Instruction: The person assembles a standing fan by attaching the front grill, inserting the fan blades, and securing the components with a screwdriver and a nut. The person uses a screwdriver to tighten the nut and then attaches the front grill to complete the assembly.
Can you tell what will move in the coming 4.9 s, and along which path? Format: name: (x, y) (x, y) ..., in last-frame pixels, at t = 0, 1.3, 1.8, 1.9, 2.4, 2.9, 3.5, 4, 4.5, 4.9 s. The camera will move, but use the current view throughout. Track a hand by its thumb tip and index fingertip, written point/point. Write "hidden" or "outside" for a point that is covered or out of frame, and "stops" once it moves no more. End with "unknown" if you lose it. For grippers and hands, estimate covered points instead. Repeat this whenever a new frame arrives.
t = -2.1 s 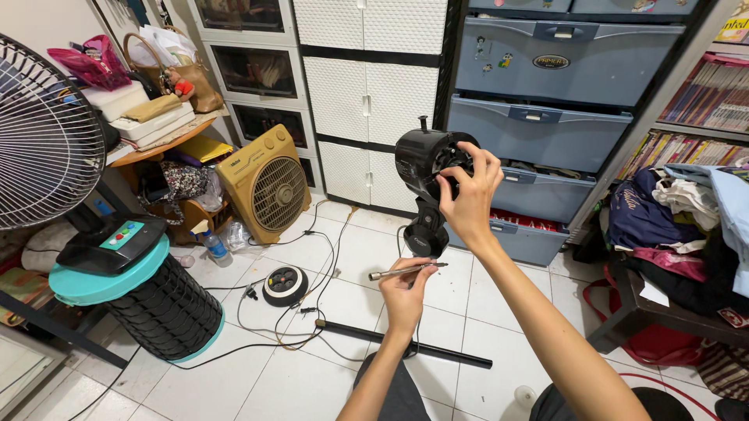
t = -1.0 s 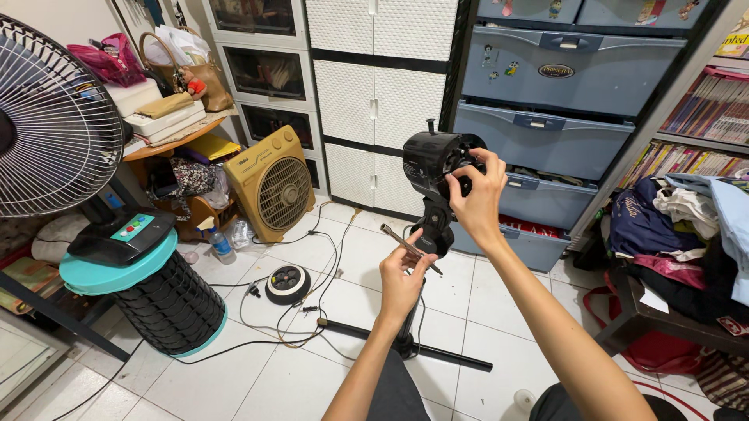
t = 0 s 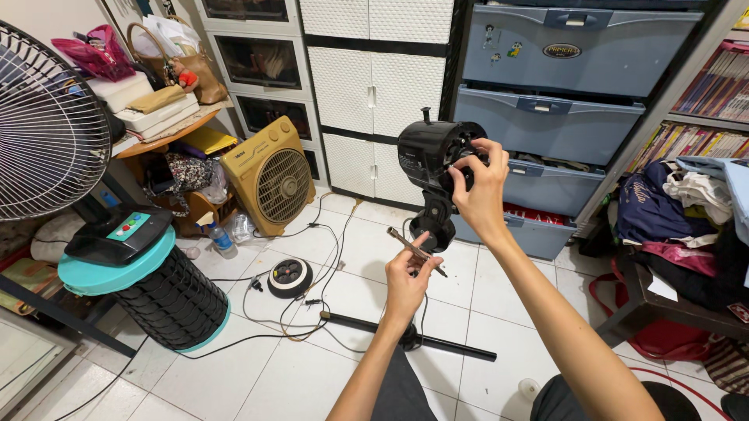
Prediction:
metal screwdriver: (417, 250) (417, 258) (416, 260) (416, 260) (416, 262) (417, 267) (417, 268) (426, 274) (498, 327) (502, 350)
black fan motor head on its stand: (431, 156) (432, 160) (430, 157) (430, 158) (431, 158) (434, 155) (431, 158) (448, 160) stops
left hand: (438, 258)/(429, 234) (439, 264)/(431, 239) (437, 267)/(429, 244) (437, 267)/(429, 243) (437, 268)/(430, 245) (436, 273)/(430, 250) (437, 274)/(431, 251) (448, 282)/(440, 258) (511, 341)/(509, 322) (512, 361)/(508, 351)
right hand: (452, 171)/(457, 170) (454, 174)/(457, 171) (452, 171)/(457, 171) (453, 174)/(457, 166) (453, 175)/(459, 167) (458, 175)/(450, 169) (450, 172)/(452, 168) (509, 196)/(509, 191) (560, 355)/(554, 351) (521, 413)/(520, 414)

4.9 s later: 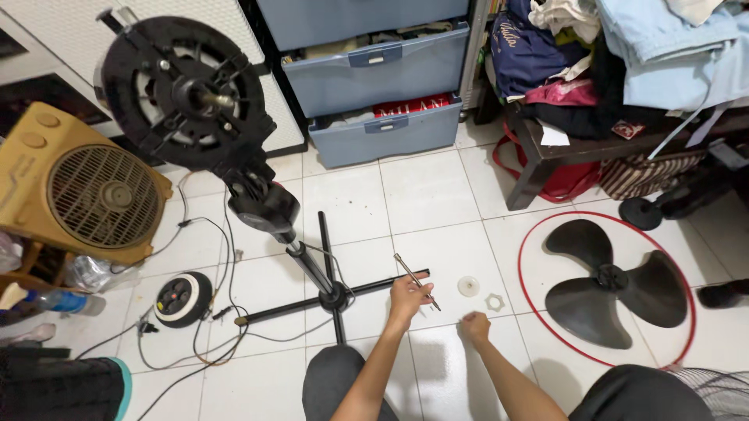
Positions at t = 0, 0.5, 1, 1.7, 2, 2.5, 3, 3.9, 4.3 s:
metal screwdriver: (417, 282) (406, 321) (427, 327) stops
black fan motor head on its stand: (187, 99) (187, 99) (187, 99) (187, 99) (200, 100) (201, 100) (204, 103) (216, 115) (220, 122)
left hand: (431, 287)/(426, 276) (416, 333)/(405, 329) (413, 334)/(407, 323) (177, 189)/(151, 168) (73, 31)/(116, 19) (83, 50)/(120, 39) (93, 54)/(125, 41) (107, 49)/(144, 43) (109, 59)/(142, 52)
right hand: (461, 316)/(461, 316) (465, 322)/(466, 321) (440, 335)/(444, 315) (411, 201)/(413, 192) (185, 171)/(193, 151) (199, 155)/(201, 145) (210, 153)/(214, 145) (428, 286)/(430, 292) (407, 252)/(410, 248)

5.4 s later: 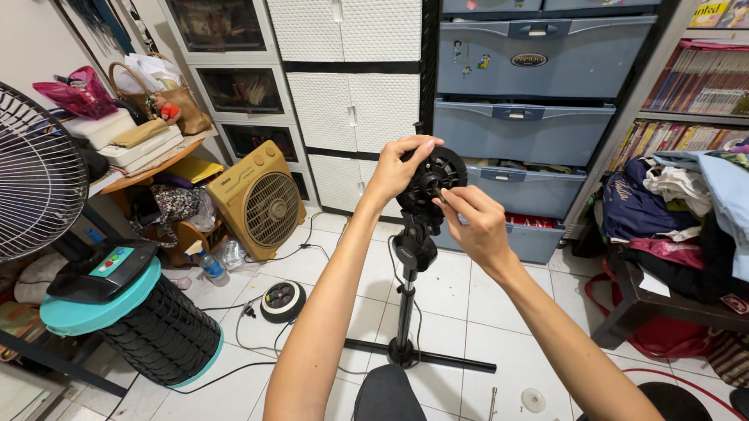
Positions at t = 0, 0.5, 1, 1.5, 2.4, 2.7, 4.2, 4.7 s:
black fan motor head on its stand: (429, 179) (428, 178) (429, 180) (429, 180) (428, 174) (416, 172) (412, 177) (412, 177)
left hand: (432, 144)/(439, 145) (428, 142)/(440, 144) (425, 141)/(439, 144) (425, 140)/(438, 144) (380, 143)/(369, 139) (387, 176)/(369, 175) (330, 259)/(361, 229) (337, 245)/(377, 221)
right hand: (438, 200)/(444, 190) (443, 205)/(449, 185) (450, 169)/(450, 151) (448, 169)/(445, 152) (417, 214)/(480, 146) (426, 211)/(467, 145) (508, 236)/(478, 218) (498, 229)/(468, 214)

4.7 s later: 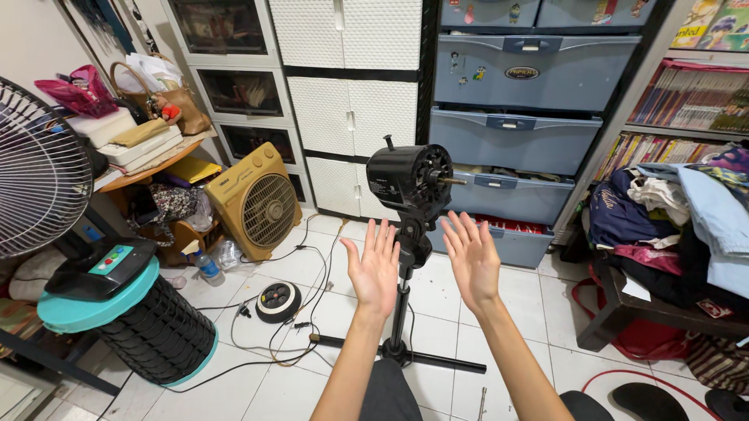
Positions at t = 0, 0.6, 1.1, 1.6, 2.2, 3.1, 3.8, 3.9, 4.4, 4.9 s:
left hand: (339, 241)/(376, 220) (490, 310)/(517, 317) (636, 402)/outside outside outside outside outside outside outside outside
right hand: (489, 226)/(462, 213) (653, 374)/(618, 363) outside outside outside outside outside outside outside outside

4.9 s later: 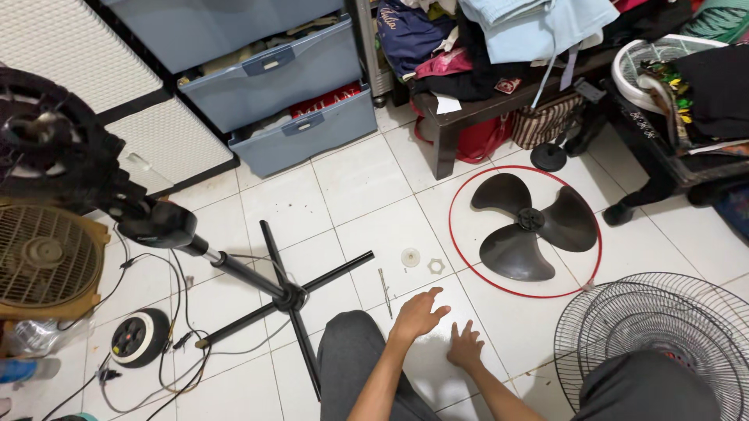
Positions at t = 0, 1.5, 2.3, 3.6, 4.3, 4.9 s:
black fan motor head on its stand: (49, 143) (49, 143) (49, 143) (49, 143) (28, 146) (16, 152)
black wire fan grill with open hub: (661, 345) (695, 379) (634, 192) (348, 173) (404, 143) (401, 135)
left hand: (449, 309)/(439, 290) (583, 356)/(565, 330) (495, 195)/(504, 184) (256, 296)/(246, 269) (86, 157)/outside (71, 180)/outside
right hand: (453, 353)/(455, 322) outside (700, 350)/(744, 331) (432, 114)/(420, 129) (489, 157)/(466, 174) (487, 149)/(465, 168)

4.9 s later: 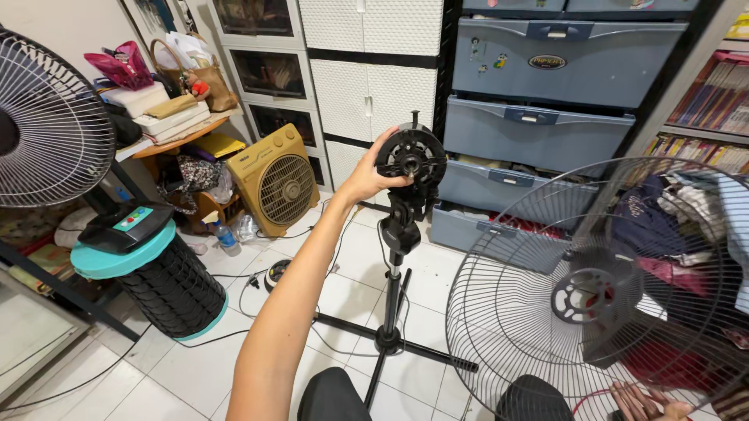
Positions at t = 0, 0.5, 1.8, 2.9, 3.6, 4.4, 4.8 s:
black wire fan grill with open hub: (585, 295) (502, 190) (414, 166) stops
left hand: (409, 184)/(399, 127) (340, 232)/(335, 193) (320, 237)/(303, 213) (414, 206)/(410, 132) (409, 198)/(410, 134) (411, 199)/(395, 133) (412, 205)/(395, 173)
right hand: (689, 379)/(645, 375) (639, 268)/(609, 266) (548, 168)/(530, 176) (542, 180)/(527, 183) (533, 192)/(566, 176) (428, 205)/(426, 168) (467, 226)/(472, 204)

